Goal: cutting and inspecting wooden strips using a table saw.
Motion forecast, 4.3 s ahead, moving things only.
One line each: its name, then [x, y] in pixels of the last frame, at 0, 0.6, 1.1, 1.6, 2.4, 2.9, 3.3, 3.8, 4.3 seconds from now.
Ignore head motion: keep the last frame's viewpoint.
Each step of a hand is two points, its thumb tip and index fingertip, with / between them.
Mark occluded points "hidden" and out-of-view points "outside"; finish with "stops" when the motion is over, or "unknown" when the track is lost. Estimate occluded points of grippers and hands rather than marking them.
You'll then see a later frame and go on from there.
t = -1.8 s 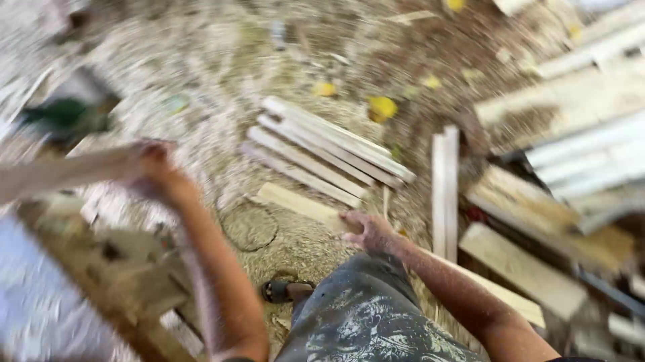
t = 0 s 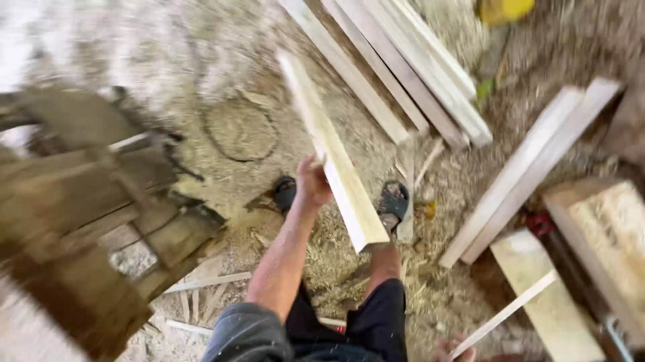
thin wooden push stick: hidden [572, 350] hidden hidden [293, 125] [275, 117] [257, 125] [210, 188] [195, 198]
long wooden batten: [331, 153] [144, 325] outside [141, 318] [159, 267] [148, 267] [137, 271] [111, 281] [102, 288]
left hand: [326, 154]/[344, 152] outside/[176, 351] outside [109, 327]/[99, 321] [82, 314]/[73, 324] [71, 317]/[65, 325] [68, 317]/[62, 326] [57, 312]/[50, 322] [76, 314]/[81, 314]

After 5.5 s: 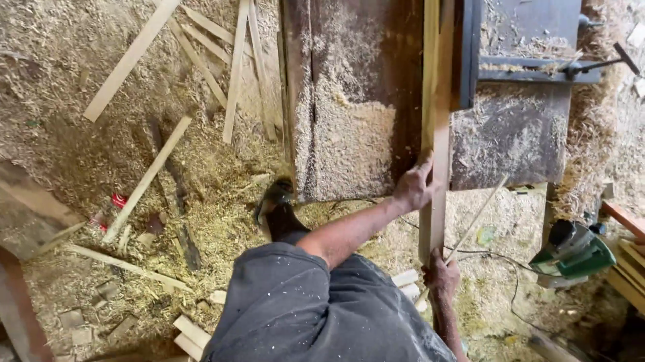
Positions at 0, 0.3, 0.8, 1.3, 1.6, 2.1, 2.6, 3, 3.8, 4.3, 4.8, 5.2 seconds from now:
thin wooden push stick: [459, 244] [455, 238] [443, 222] [425, 209] [424, 205] [453, 225] [414, 280] [416, 273] [416, 229] [410, 212] [420, 184] [468, 72]
long wooden batten: [438, 101] [433, 91] [431, 84] [416, 66] [412, 66] [413, 73] [418, 96] [419, 79] [419, 54] [423, 42] [421, 16] outside
thin wooden offcut: hidden hidden [419, 38] [404, 13] [403, 28] [403, 51] [398, 79] [400, 67] [401, 57] [411, 35] [409, 16] outside
left hand: [434, 177]/[425, 141] [432, 173]/[421, 139] [429, 148]/[415, 114] [421, 170]/[404, 135] [424, 170]/[407, 132] [417, 152]/[401, 114] [410, 132]/[397, 113] [412, 125]/[398, 107] [402, 125]/[396, 122] [295, 89]/[272, 73] [305, 93]/[275, 65] [312, 86]/[281, 62]
right hand: [436, 247]/[436, 257] [434, 243]/[435, 254] [428, 218]/[427, 229] [417, 200]/[421, 209] [418, 197]/[425, 206] [443, 218]/[471, 206] [421, 299]/[414, 280] [411, 289]/[415, 268] [409, 234]/[411, 219] [403, 204]/[409, 186] [413, 164]/[417, 154] outside

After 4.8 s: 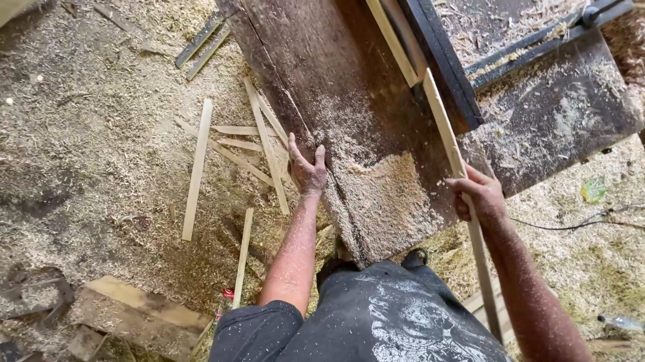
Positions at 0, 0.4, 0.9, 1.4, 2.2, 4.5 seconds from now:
thin wooden push stick: [466, 196] [475, 73] [449, 40] [422, 62] [464, 327] outside
long wooden batten: [403, 30] outside hidden hidden hidden hidden
thin wooden offcut: [390, 38] outside outside outside [252, 150] [252, 150]
left hand: [321, 144]/[286, 131] [325, 136]/[290, 124] [323, 128]/[286, 113] [323, 126]/[286, 111] [332, 204]/[325, 191] [418, 326]/[417, 304]
right hand: [450, 180]/[453, 163] outside outside [349, 2]/outside [416, 299]/[411, 276] outside

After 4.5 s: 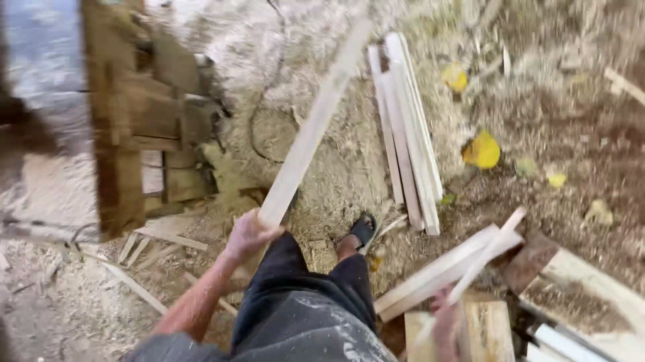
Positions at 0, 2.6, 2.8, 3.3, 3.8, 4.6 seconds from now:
thin wooden push stick: [466, 282] hidden [321, 138] [308, 139] [279, 139] [246, 141]
long wooden batten: [314, 126] [168, 159] [167, 157] [160, 154] [143, 152] [105, 151]
left hand: [279, 229]/[268, 218] [120, 164]/[102, 170] [115, 163]/[97, 170] [110, 159]/[92, 167] [97, 156]/[83, 162] [102, 149]/[81, 158]

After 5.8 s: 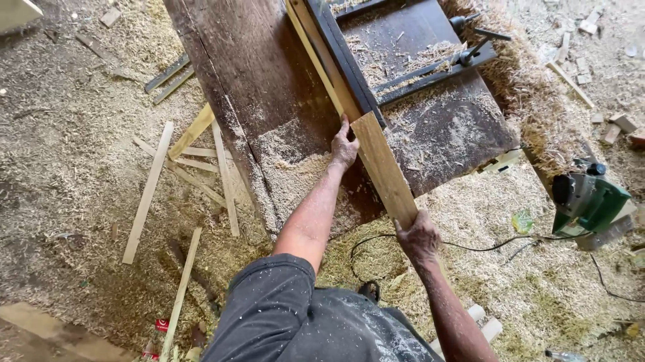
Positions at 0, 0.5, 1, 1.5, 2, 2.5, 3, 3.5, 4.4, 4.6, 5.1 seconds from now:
thin wooden push stick: [408, 216] [407, 199] [397, 179] [398, 167] [431, 261] [417, 247] [395, 220] [384, 183] [332, 25] [362, 43] [486, 269]
long wooden batten: [343, 90] [342, 90] [336, 75] [337, 80] [351, 112] [345, 103] [332, 82] [316, 55] hidden hidden hidden
thin wooden offcut: [317, 65] [318, 67] [318, 65] [323, 75] [338, 108] [332, 103] [327, 90] [313, 65] outside stops
left hand: [355, 140]/[341, 111] [380, 167]/[358, 141] [369, 139]/[347, 118] [377, 153]/[354, 136] [368, 147]/[349, 127] [363, 143]/[345, 123] [359, 143]/[355, 140] [270, 144]/[241, 135] [265, 128]/[241, 124] [259, 127]/[238, 122] [246, 117]/[230, 105]
right hand: [395, 220]/[414, 220] [393, 208]/[415, 203] [382, 181]/[403, 173] [383, 162]/[406, 149] [433, 277]/[427, 271] [417, 267]/[412, 262] [392, 230]/[391, 230] [378, 182]/[382, 194] outside [356, 65]/[359, 59] [459, 276]/[487, 262]

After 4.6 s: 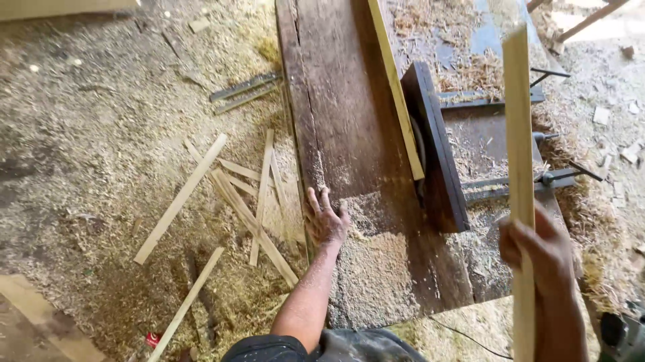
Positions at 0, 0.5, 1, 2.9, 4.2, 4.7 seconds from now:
thin wooden push stick: [521, 201] outside outside outside outside hidden
left hand: [344, 201]/[322, 188] [335, 189]/[323, 171] [323, 279]/[323, 273] outside outside [404, 302]/[402, 297]
right hand: [511, 223]/[506, 208] outside outside outside outside unknown

